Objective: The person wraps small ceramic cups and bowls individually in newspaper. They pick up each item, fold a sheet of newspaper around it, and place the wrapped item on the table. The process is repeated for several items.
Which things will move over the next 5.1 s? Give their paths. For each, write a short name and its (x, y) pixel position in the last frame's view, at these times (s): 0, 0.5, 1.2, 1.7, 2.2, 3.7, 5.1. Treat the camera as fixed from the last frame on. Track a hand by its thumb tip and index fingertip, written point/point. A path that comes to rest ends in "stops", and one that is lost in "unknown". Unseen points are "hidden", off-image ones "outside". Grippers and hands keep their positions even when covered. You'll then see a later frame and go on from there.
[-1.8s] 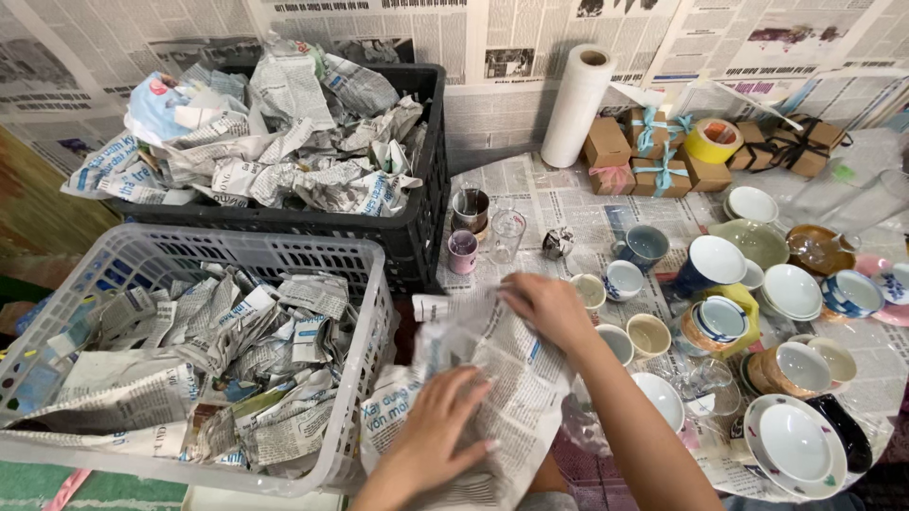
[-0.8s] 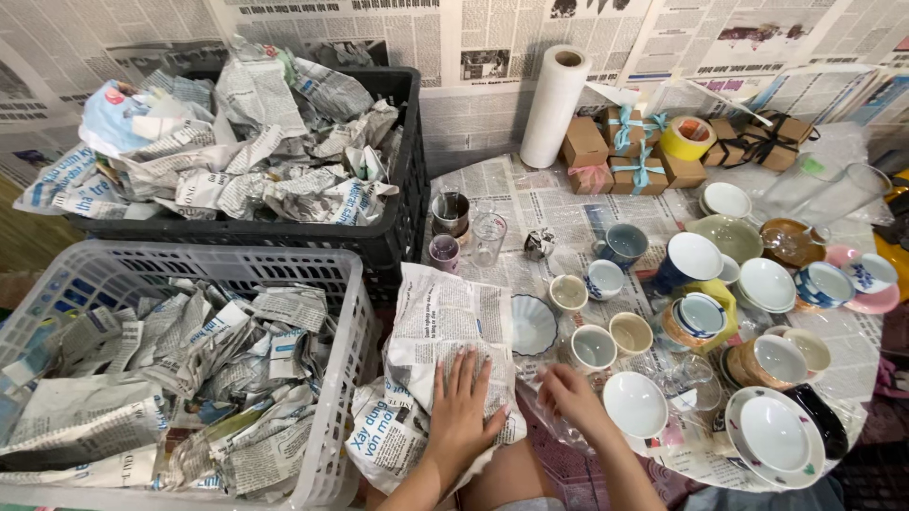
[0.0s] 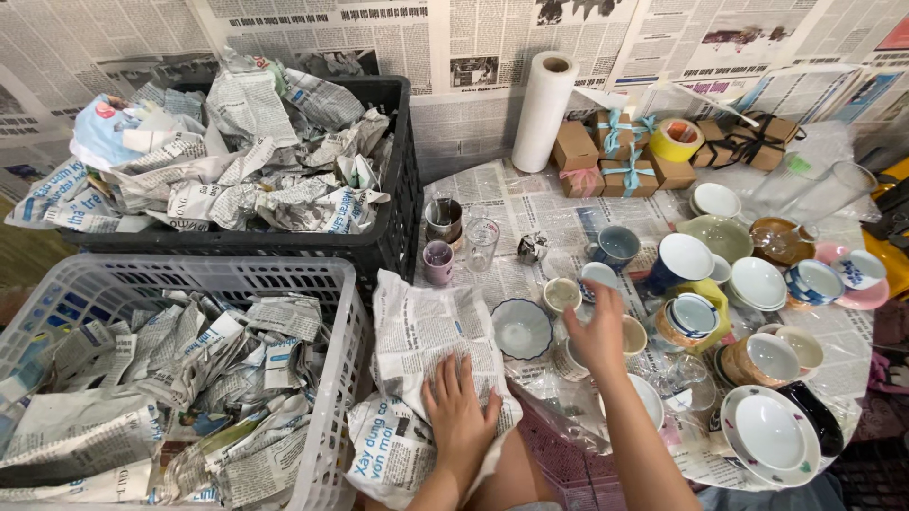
large newspaper sheet with blue headline: (429, 376) (429, 377) (432, 382) (444, 383) (448, 430) (433, 432) (477, 405)
ceramic cup with pale blue interior: (571, 359) (571, 359) (580, 362) (488, 383) (455, 386) (436, 416) hidden
left hand: (492, 392)/(462, 358) (491, 388)/(459, 359) (498, 394)/(475, 361) (523, 459)/(504, 399) (410, 457)/(374, 424) (406, 429)/(411, 426) (472, 403)/(467, 382)
right hand: (568, 308)/(586, 281) (559, 311)/(571, 276) (576, 381)/(596, 333) (510, 403)/(531, 337) (474, 410)/(483, 343) (458, 446)/(461, 367) (516, 482)/(515, 466)

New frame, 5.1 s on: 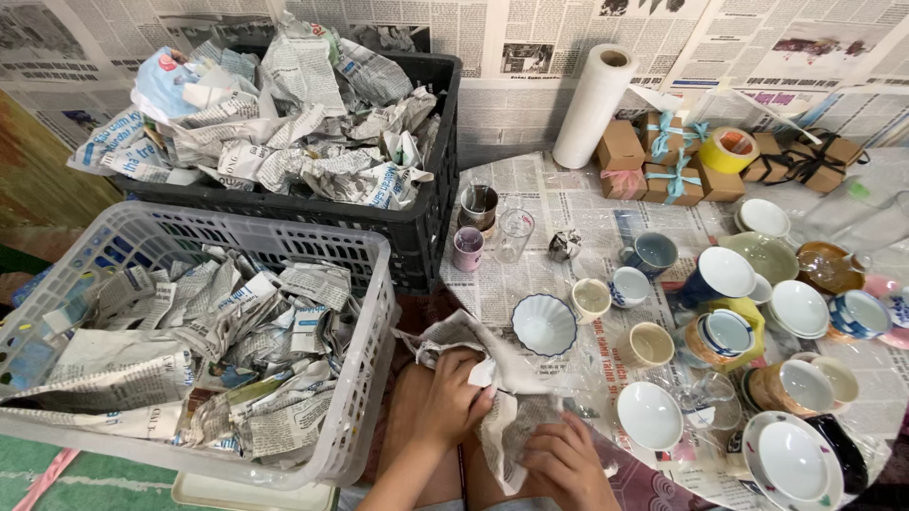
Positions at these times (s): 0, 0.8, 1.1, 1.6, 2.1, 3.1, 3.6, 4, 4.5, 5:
large newspaper sheet with blue headline: (497, 390) (496, 393) (486, 374) (483, 375) (479, 374) (467, 366) (471, 373) (489, 382) (495, 377) (455, 382)
left hand: (493, 388)/(490, 367) (494, 380)/(493, 360) (497, 378)/(492, 366) (491, 440)/(487, 380) (483, 405)/(475, 386) (476, 417)/(468, 390) (426, 377)/(424, 365) (485, 355)/(481, 336) (477, 377)/(485, 355) (458, 379)/(446, 356)
right hand: (527, 471)/(529, 455) (527, 431)/(551, 383) (518, 412)/(524, 406) (508, 393)/(516, 385) (500, 402)/(504, 381) (481, 416)/(485, 388) (499, 426)/(503, 410) (514, 428)/(517, 416) (507, 423)/(513, 410) (465, 426)/(470, 408)

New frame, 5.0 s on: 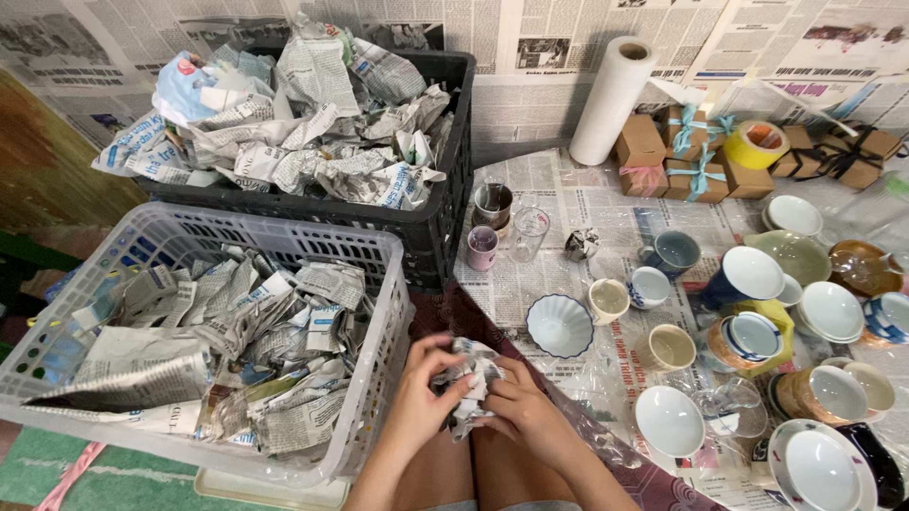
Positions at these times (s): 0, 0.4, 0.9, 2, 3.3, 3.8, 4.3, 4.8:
left hand: (471, 380)/(459, 357) (466, 367)/(459, 358) (426, 366)/(425, 342) (468, 388)/(467, 341) (467, 371)/(465, 336) (468, 395)/(463, 383) (475, 392)/(463, 389) (472, 383)/(455, 385)
right hand: (478, 427)/(483, 410) (472, 429)/(467, 409) (495, 434)/(499, 417) (478, 426)/(473, 406) (472, 419)/(482, 410) (470, 423)/(483, 408) (474, 417)/(482, 401) (469, 384)/(479, 387)

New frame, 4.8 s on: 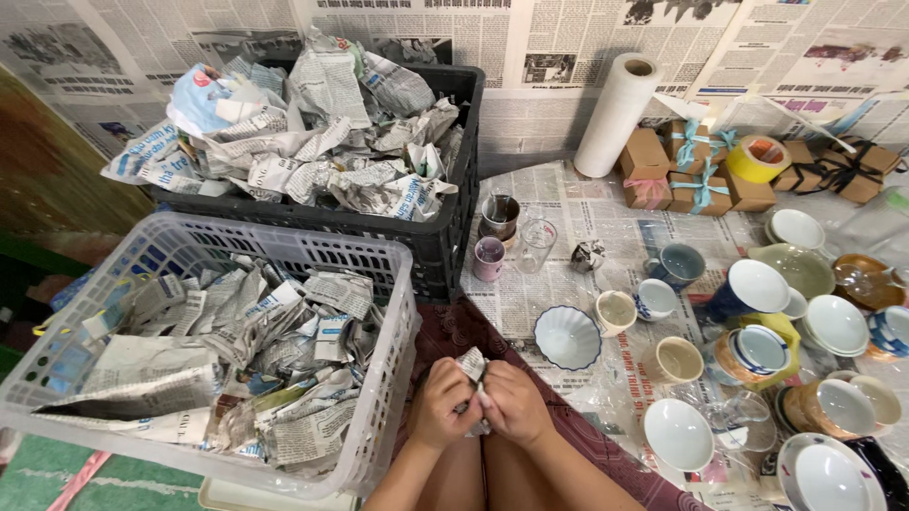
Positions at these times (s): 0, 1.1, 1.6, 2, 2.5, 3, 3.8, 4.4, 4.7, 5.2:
large newspaper sheet with blue headline: (476, 386) (483, 409) (493, 410) (486, 415) (499, 415) (496, 398) (521, 399) (516, 396) (515, 396) (538, 379)
left hand: (483, 394)/(466, 396) (482, 406)/(462, 410) (499, 405)/(488, 399) (478, 388)/(478, 396) (507, 403)/(498, 411) (508, 442)/(496, 335) (540, 433)/(521, 365) (542, 425)/(515, 358) (542, 425)/(515, 361) (552, 388)/(540, 345)
right hand: (480, 395)/(490, 398) (496, 367)/(494, 377) (501, 401)/(504, 392) (482, 397)/(493, 400) (504, 399)/(504, 405) (512, 400)/(517, 409) (556, 376)/(534, 365) (535, 386)/(525, 360) (535, 391)/(535, 356) (506, 403)/(559, 332)

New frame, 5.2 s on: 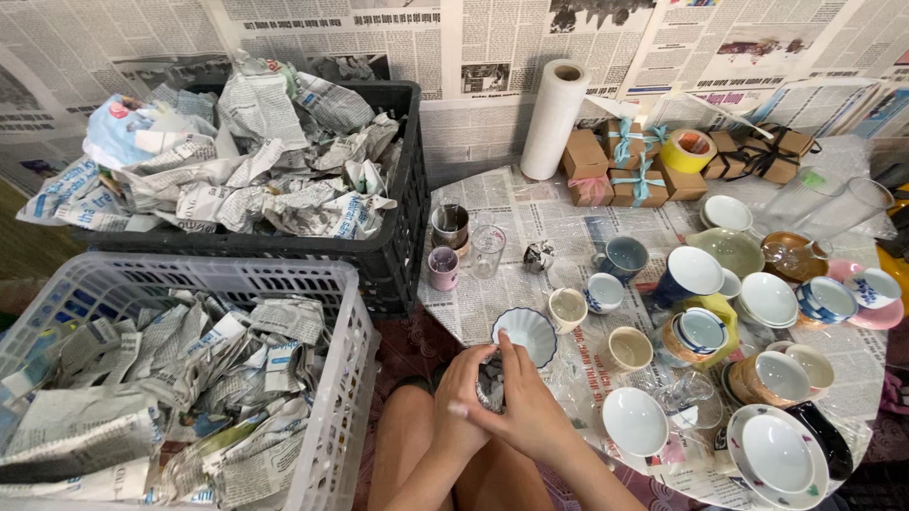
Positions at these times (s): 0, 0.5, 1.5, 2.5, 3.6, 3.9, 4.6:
large newspaper sheet with blue headline: (491, 383) (477, 376) (464, 403) (522, 345) (563, 223) (566, 232) (566, 232)
left hand: (506, 391)/(489, 349) (500, 431)/(459, 338) (430, 368)/(457, 357) (481, 326)/(508, 323) (550, 290)/(542, 273) (545, 299)/(536, 280) (428, 375)/(404, 328)
right hand: (460, 412)/(507, 335) (453, 427)/(474, 343) (438, 426)/(446, 369) (520, 345)/(533, 307) (544, 236)/(563, 206) (553, 210)/(575, 175) (445, 332)/(440, 299)

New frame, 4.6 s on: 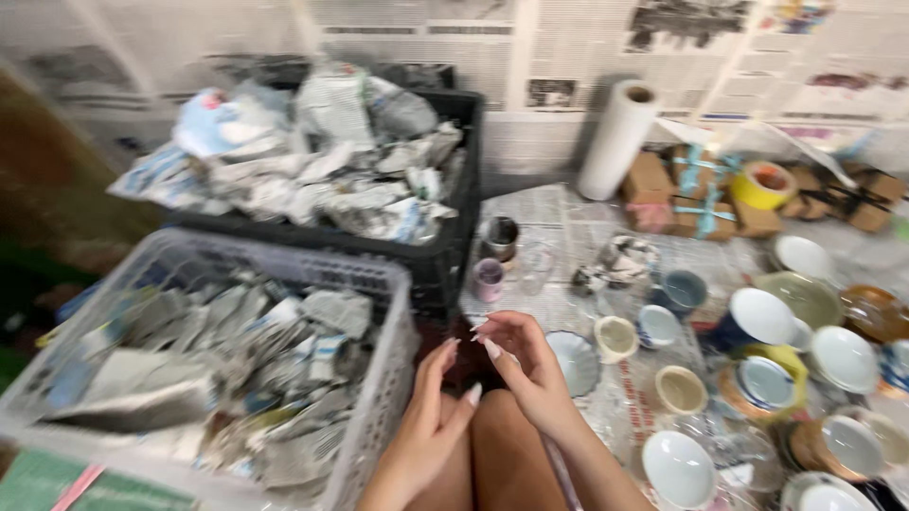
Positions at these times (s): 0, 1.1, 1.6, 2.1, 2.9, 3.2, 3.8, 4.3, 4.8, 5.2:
small creased newspaper piece: hidden (289, 343) (300, 320) (446, 381) (543, 411) (526, 411) (507, 374) (478, 407) (493, 449) (475, 451)
left hand: (474, 395)/(454, 344) (286, 347)/(281, 334) (277, 332)/(270, 328) (420, 390)/(382, 372) (520, 415)/(514, 409) (489, 409)/(475, 399) (450, 396)/(449, 389) (412, 392)/(402, 382) (426, 419)/(424, 405) (422, 414)/(419, 399)
right hand: (494, 353)/(492, 320) (312, 388)/(308, 357) (335, 361)/(342, 313) (481, 409)/(476, 401) (538, 445)/(579, 399) (532, 434)/(557, 399) (549, 418)/(543, 403) (618, 414)/(613, 407) (563, 449)/(588, 413) (501, 466)/(532, 405)

